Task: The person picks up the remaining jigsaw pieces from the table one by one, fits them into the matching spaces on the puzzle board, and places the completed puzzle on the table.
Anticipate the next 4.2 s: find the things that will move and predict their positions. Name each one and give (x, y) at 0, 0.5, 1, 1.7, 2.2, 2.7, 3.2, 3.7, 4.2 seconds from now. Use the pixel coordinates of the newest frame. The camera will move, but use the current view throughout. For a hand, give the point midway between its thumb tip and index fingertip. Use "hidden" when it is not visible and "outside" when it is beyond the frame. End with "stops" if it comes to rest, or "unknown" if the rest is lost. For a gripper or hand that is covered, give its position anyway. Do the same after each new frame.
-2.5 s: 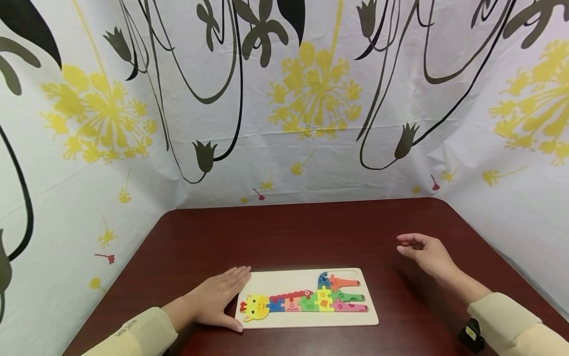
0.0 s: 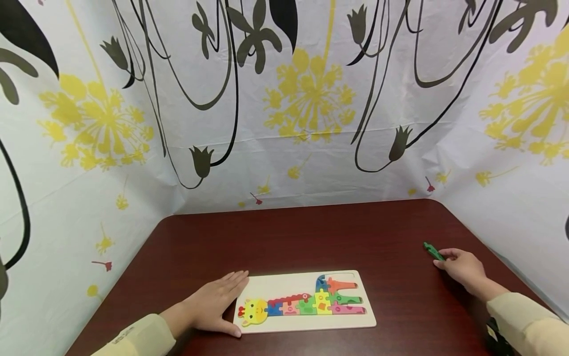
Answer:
dark green giraffe leg puzzle piece: (436, 254) (436, 254) (435, 253) (429, 249) (415, 245) (399, 245) (387, 248) (373, 256) (361, 260)
right hand: (444, 257) (445, 257) (447, 258) (441, 252) (425, 249) (408, 248) (396, 250) (383, 257) (370, 262)

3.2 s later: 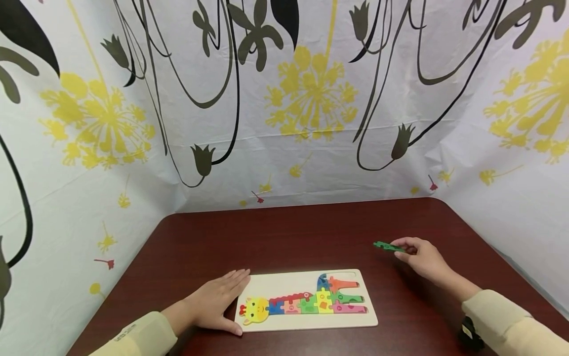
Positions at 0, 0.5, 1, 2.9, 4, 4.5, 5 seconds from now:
dark green giraffe leg puzzle piece: (389, 247) (375, 255) (363, 259) (340, 271) (338, 273) (339, 274) hidden
right hand: (399, 250) (385, 256) (372, 261) (349, 272) stops

